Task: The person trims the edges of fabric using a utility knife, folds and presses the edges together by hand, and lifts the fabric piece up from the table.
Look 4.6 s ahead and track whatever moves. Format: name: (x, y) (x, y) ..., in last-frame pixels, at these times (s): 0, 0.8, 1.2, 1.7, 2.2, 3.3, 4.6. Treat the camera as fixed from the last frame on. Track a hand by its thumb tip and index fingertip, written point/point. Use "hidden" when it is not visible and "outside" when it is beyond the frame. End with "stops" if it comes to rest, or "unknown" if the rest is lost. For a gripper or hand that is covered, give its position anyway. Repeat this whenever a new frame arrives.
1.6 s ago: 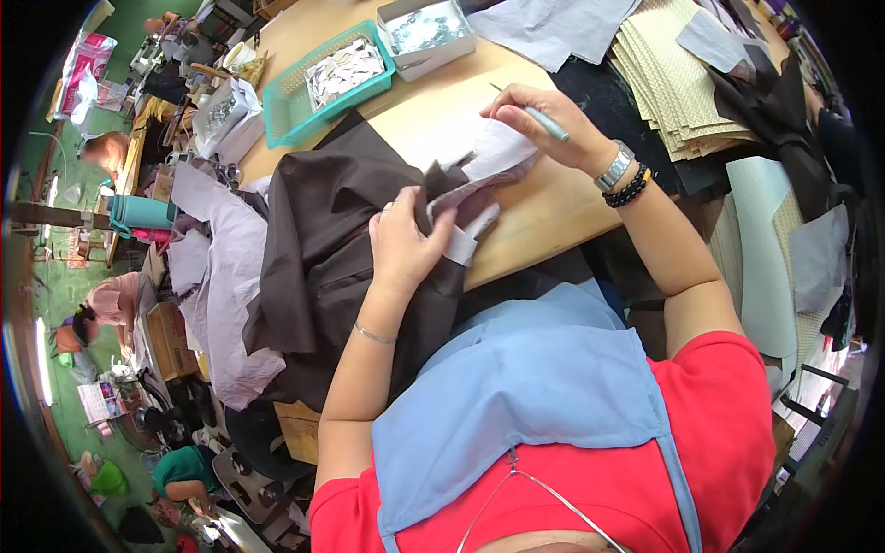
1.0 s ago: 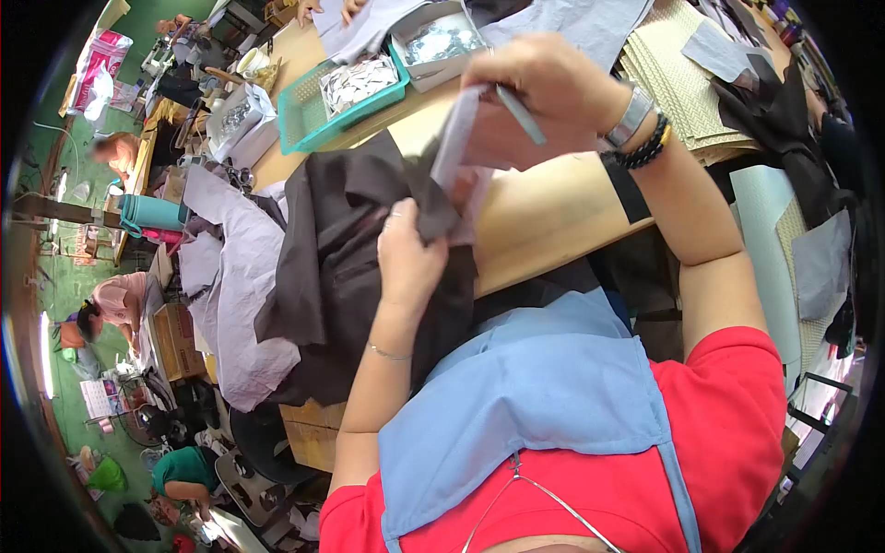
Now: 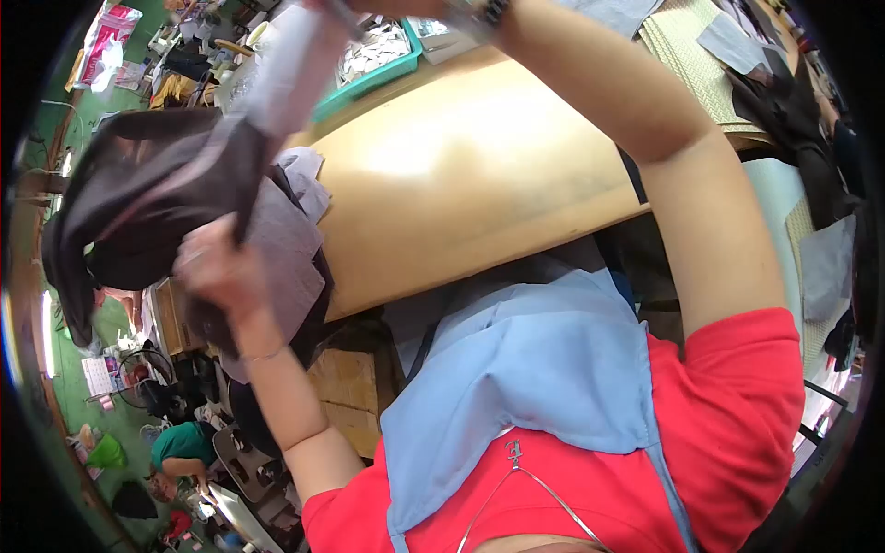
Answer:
dark brown fabric piece with lilac lining: (187, 180) (404, 203) (397, 195) (386, 205) (376, 212) (373, 219) (372, 219)
grey-handled utility knife: hidden (540, 120) (544, 119) (580, 159) (586, 151) (495, 147) (495, 145)
left hand: (224, 234)/(229, 219) (417, 115)/(406, 84) (426, 132)/(423, 125) (475, 181)/(456, 152) (481, 198)/(445, 152) (484, 206)/(445, 149) (484, 207)/(446, 147)
right hand: outside (532, 117)/(529, 114) (537, 115)/(533, 117) (554, 171)/(555, 148) (553, 149)/(563, 139) (476, 172)/(476, 164) (476, 169)/(477, 163)

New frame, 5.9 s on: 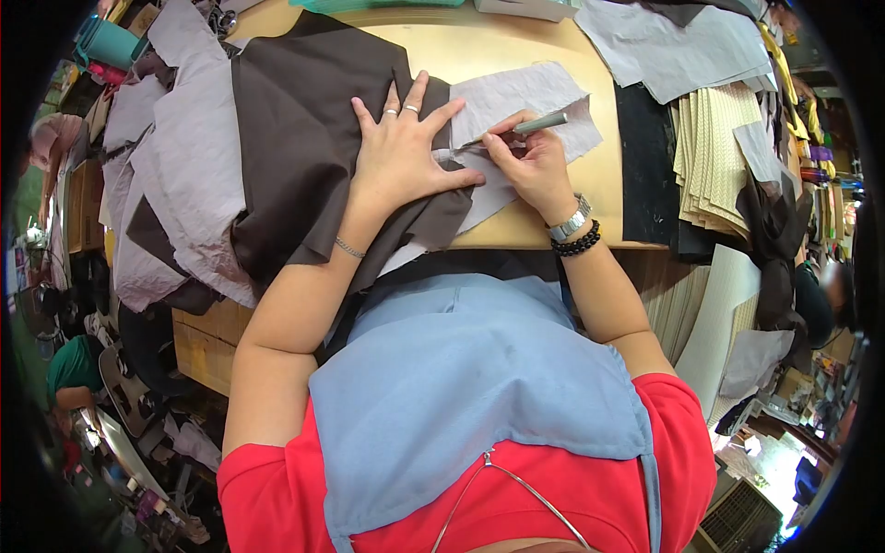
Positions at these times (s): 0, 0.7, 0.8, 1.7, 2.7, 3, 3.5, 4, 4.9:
grey-handled utility knife: (523, 127) (518, 128) (526, 125) (518, 128) (506, 132) (526, 131) (521, 130) stops
right hand: (486, 140)/(491, 135) (487, 143)/(490, 137) (489, 138)/(494, 133) (482, 141)/(487, 137) (471, 154)/(473, 148) (489, 139)/(496, 136) (485, 138)/(492, 135) stops

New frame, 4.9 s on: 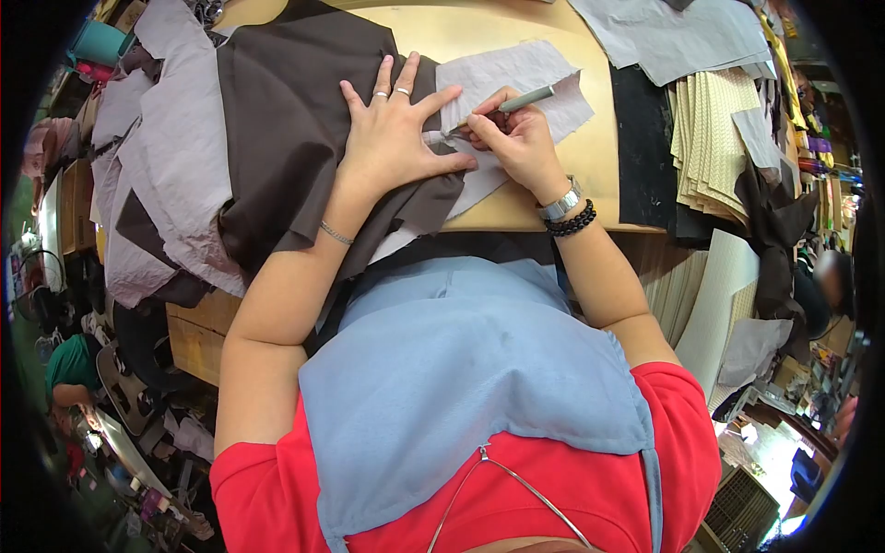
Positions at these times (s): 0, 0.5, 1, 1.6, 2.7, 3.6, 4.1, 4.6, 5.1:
dark brown fabric piece with lilac lining: (329, 135) (330, 136) (335, 136) hidden hidden (345, 125) stops
grey-handled utility knife: (506, 108) (519, 119) (528, 123) (515, 120) (514, 117) (530, 111) stops
right hand: (470, 119)/(477, 117) (485, 128)/(490, 122) (491, 128)/(494, 119) (484, 125)/(487, 119) (485, 126)/(493, 118) (495, 116)/(500, 114) stops

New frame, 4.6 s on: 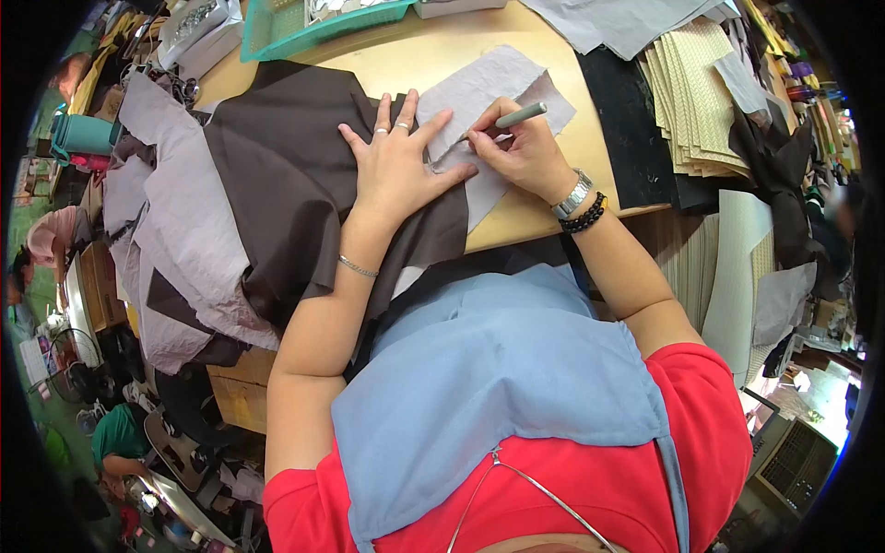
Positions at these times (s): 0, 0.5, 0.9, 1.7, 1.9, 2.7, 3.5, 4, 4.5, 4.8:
grey-handled utility knife: (503, 122) (501, 123) (500, 125) (538, 110) (536, 113) (509, 127) stops
right hand: (473, 137)/(477, 133) (473, 138)/(477, 132) (472, 139)/(476, 132) (501, 120)/(504, 115) (498, 120)/(502, 117) (479, 137)/(482, 132) stops

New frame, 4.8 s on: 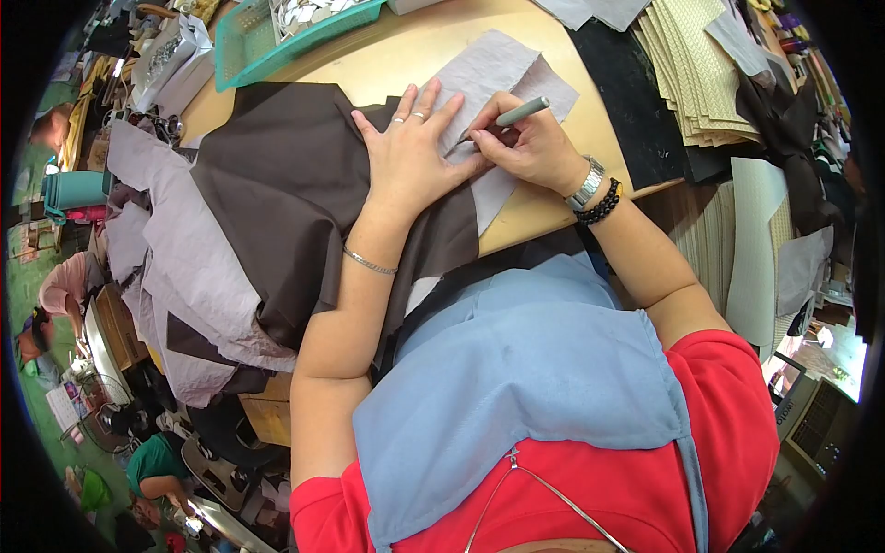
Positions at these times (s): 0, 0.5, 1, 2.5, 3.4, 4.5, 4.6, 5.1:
dark brown fabric piece with lilac lining: (347, 189) (347, 190) hidden (347, 190) (357, 175) stops
grey-handled utility knife: (505, 119) (516, 112) (507, 127) (514, 114) (571, 83) (559, 90) (564, 88) (574, 65)
right hand: (475, 137)/(479, 131) (487, 124)/(489, 118) (476, 141)/(478, 134) (487, 124)/(488, 115) (543, 84)/(542, 82) (535, 92)/(534, 84) (539, 90)/(539, 81) (554, 64)/(555, 60)

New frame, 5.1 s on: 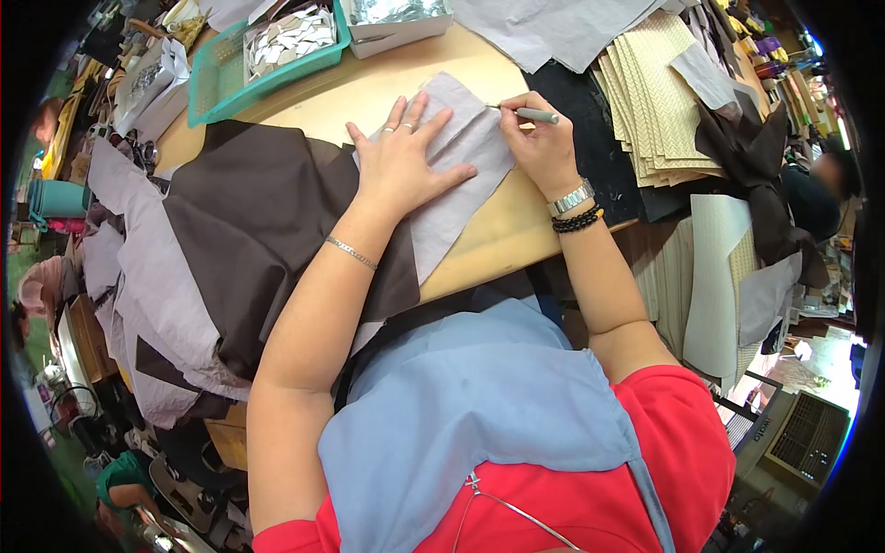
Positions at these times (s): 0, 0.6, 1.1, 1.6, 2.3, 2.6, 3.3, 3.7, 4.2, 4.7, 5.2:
dark brown fabric piece with lilac lining: (311, 221) (311, 222) (307, 223) (297, 227) hidden hidden (296, 231) (288, 237) (283, 242) stops
grey-handled utility knife: (524, 112) (513, 124) (486, 125) (479, 130) (483, 124) (478, 128) (445, 149) (420, 173) (445, 157) (430, 168) (428, 172)
right hand: (504, 111)/(505, 107) (485, 128)/(484, 125) (462, 133)/(466, 129) (462, 132)/(464, 136) (466, 128)/(469, 127) (463, 131)/(466, 129) (428, 162)/(432, 161) (404, 188)/(405, 191) (424, 167)/(428, 163) (416, 177)/(421, 173) (411, 178)/(415, 177)

